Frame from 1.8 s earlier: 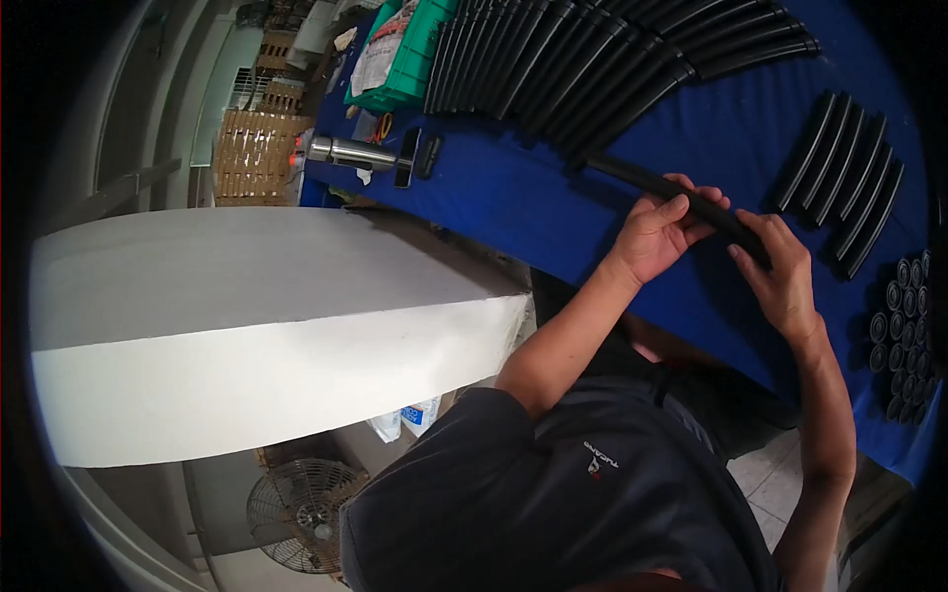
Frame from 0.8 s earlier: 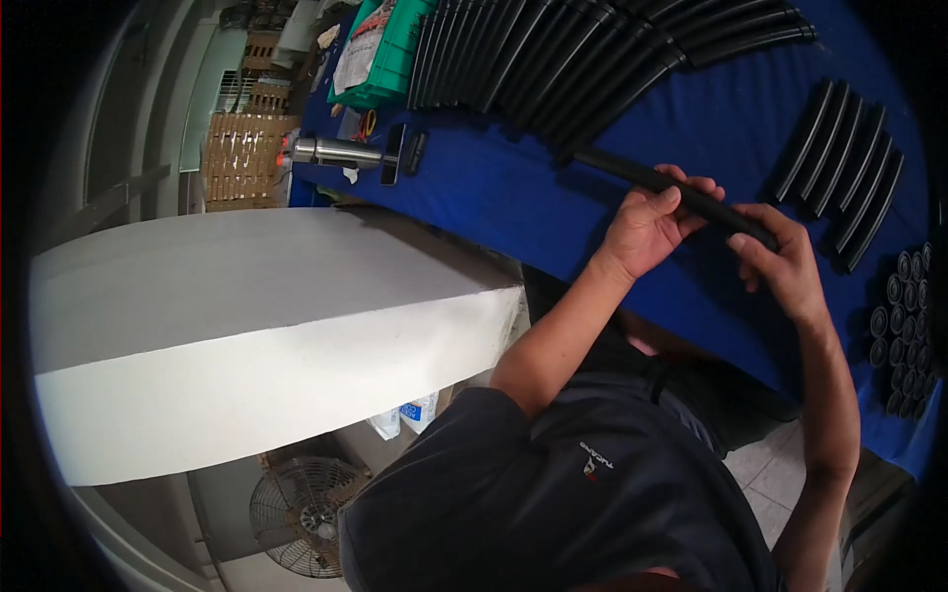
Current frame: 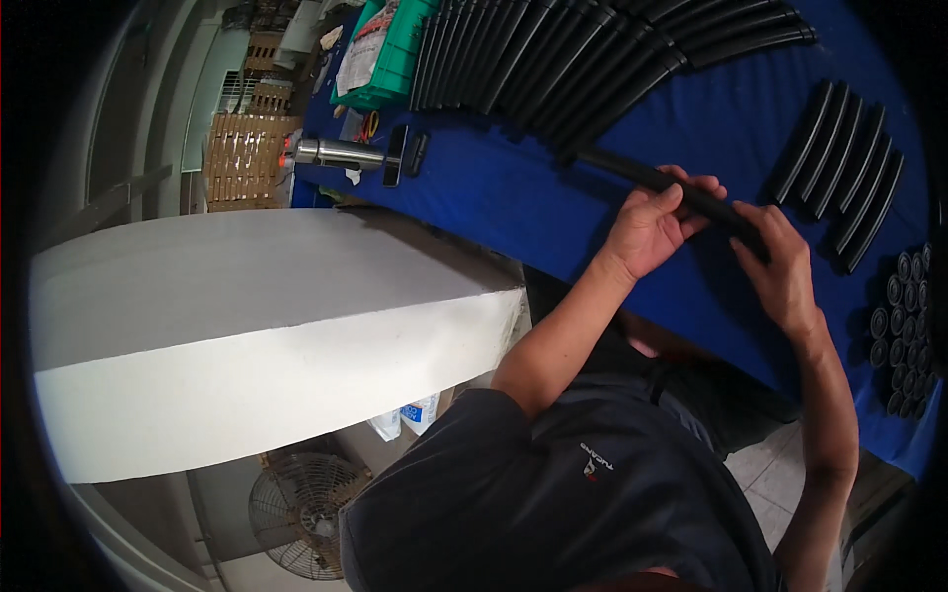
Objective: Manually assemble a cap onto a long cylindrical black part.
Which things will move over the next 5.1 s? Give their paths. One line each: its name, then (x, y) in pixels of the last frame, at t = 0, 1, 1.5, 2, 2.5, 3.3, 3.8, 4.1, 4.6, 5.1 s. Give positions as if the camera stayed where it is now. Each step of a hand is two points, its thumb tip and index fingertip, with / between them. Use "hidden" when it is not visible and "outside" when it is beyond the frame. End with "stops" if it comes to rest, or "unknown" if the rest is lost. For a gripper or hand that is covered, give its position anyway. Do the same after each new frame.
left hand: (675, 188)/(681, 171) (678, 192)/(683, 171) (675, 192)/(679, 171) (675, 193)/(679, 171) (676, 192)/(682, 171) (673, 190)/(681, 171) (673, 190)/(679, 171) (677, 191)/(686, 171) (659, 195)/(661, 170) (512, 154)/(514, 142)

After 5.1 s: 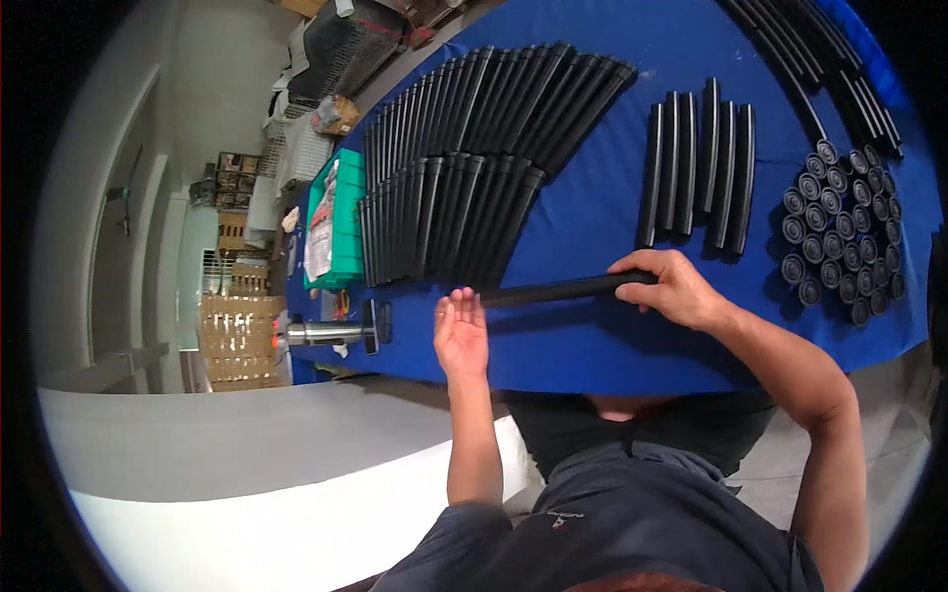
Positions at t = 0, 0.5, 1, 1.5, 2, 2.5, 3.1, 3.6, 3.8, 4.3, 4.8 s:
black tube with end cap: (566, 289) (568, 307) (455, 247) (429, 220) (428, 221) hidden hidden hidden hidden hidden hidden
black cylindrical tube: (652, 175) (652, 175) (652, 175) (652, 175) (652, 175) (652, 175) (634, 173) (569, 259) (541, 280) stops
left hand: (448, 306)/(447, 296) (574, 326)/(572, 298) (479, 264)/(466, 249) (440, 207)/(427, 198) (444, 207)/(429, 197) (483, 196)/(470, 179) (634, 179)/(622, 151) (571, 272)/(563, 235) (550, 296)/(533, 261) (696, 274)/(702, 239) (773, 284)/(783, 255)
right hand: (622, 291)/(613, 275) (616, 303)/(606, 289) (610, 311)/(606, 255) (611, 311)/(602, 265) (612, 309)/(603, 269) (606, 316)/(602, 300) (603, 327)/(604, 317) (610, 325)/(610, 318) (609, 325)/(610, 317) (602, 323)/(595, 297) (612, 313)/(605, 288)

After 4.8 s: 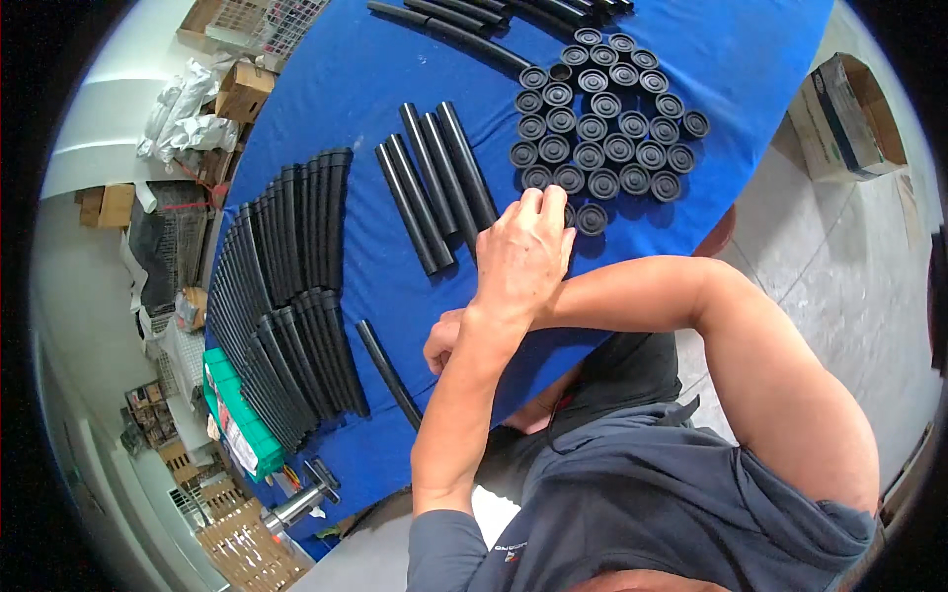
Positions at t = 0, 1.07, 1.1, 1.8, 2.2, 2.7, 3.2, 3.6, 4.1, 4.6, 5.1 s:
black cylindrical tube: (390, 374) (394, 371) (393, 372) (453, 400) (447, 394) (398, 421) (433, 384) (437, 402) (439, 398) (425, 393) (433, 399)
round black cap: (561, 216) (402, 336) stops
left hand: (569, 234)/(557, 204) (401, 379)/(371, 359) (403, 380)/(373, 364) (448, 426)/(445, 396) (445, 419)/(436, 391) (391, 441)/(374, 417) (443, 394)/(412, 391) (451, 418)/(430, 399) (449, 420)/(435, 394) (453, 404)/(455, 403) (451, 399)/(427, 390)
right hand: (469, 352)/(445, 340) (452, 385)/(454, 372) (452, 386)/(453, 373) (462, 380)/(421, 378) (467, 368)/(432, 383) (454, 410)/(429, 386) (463, 382)/(433, 378) (461, 398)/(419, 402) (462, 404)/(429, 395) (459, 378)/(439, 368) (466, 392)/(425, 394)

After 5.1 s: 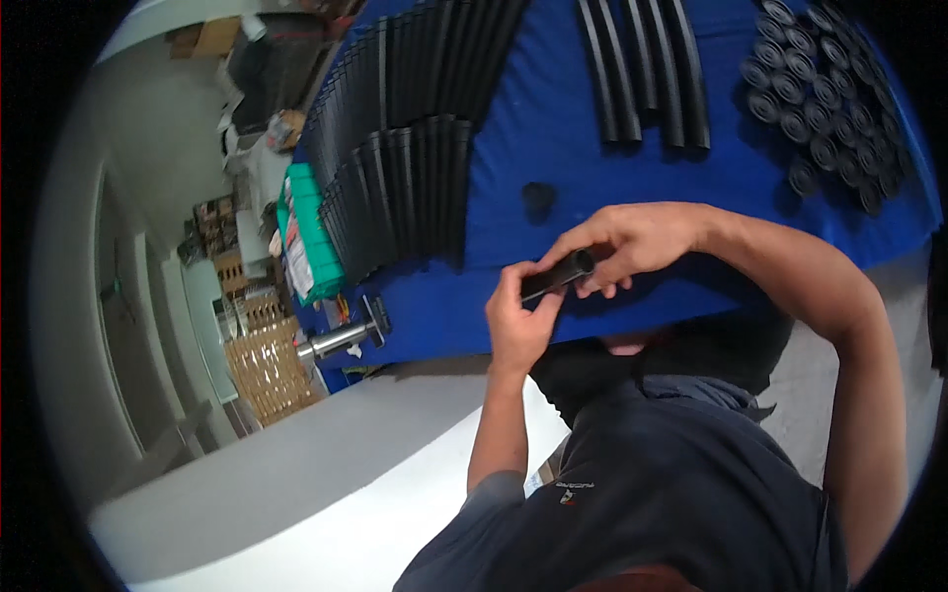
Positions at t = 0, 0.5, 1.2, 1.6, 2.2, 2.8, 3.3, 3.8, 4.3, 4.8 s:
black cylindrical tube: (548, 280) (543, 293) (548, 268) (537, 273) (529, 272) (531, 270) (493, 280) (498, 271) (507, 259) (519, 246)
round black cap: (538, 197) (538, 197) (538, 197) (536, 188) (578, 219) (575, 232) (570, 229) (576, 232) (579, 223) (594, 212)
left hand: (558, 286)/(537, 266) (553, 308)/(537, 278) (515, 269)/(515, 234) (549, 194)/(533, 163) (583, 241)/(568, 210) (537, 260)/(547, 240) (519, 266)/(506, 246) (532, 255)/(521, 236) (537, 242)/(528, 228) (509, 255)/(506, 224)
right hand: (591, 287)/(541, 271) (580, 299)/(544, 286) (584, 271)/(560, 252) (583, 247)/(563, 232) (572, 222)/(566, 214) (573, 225)/(566, 222) (576, 247)/(558, 221) (583, 249)/(568, 220) (585, 239)/(572, 210) (589, 235)/(575, 200)

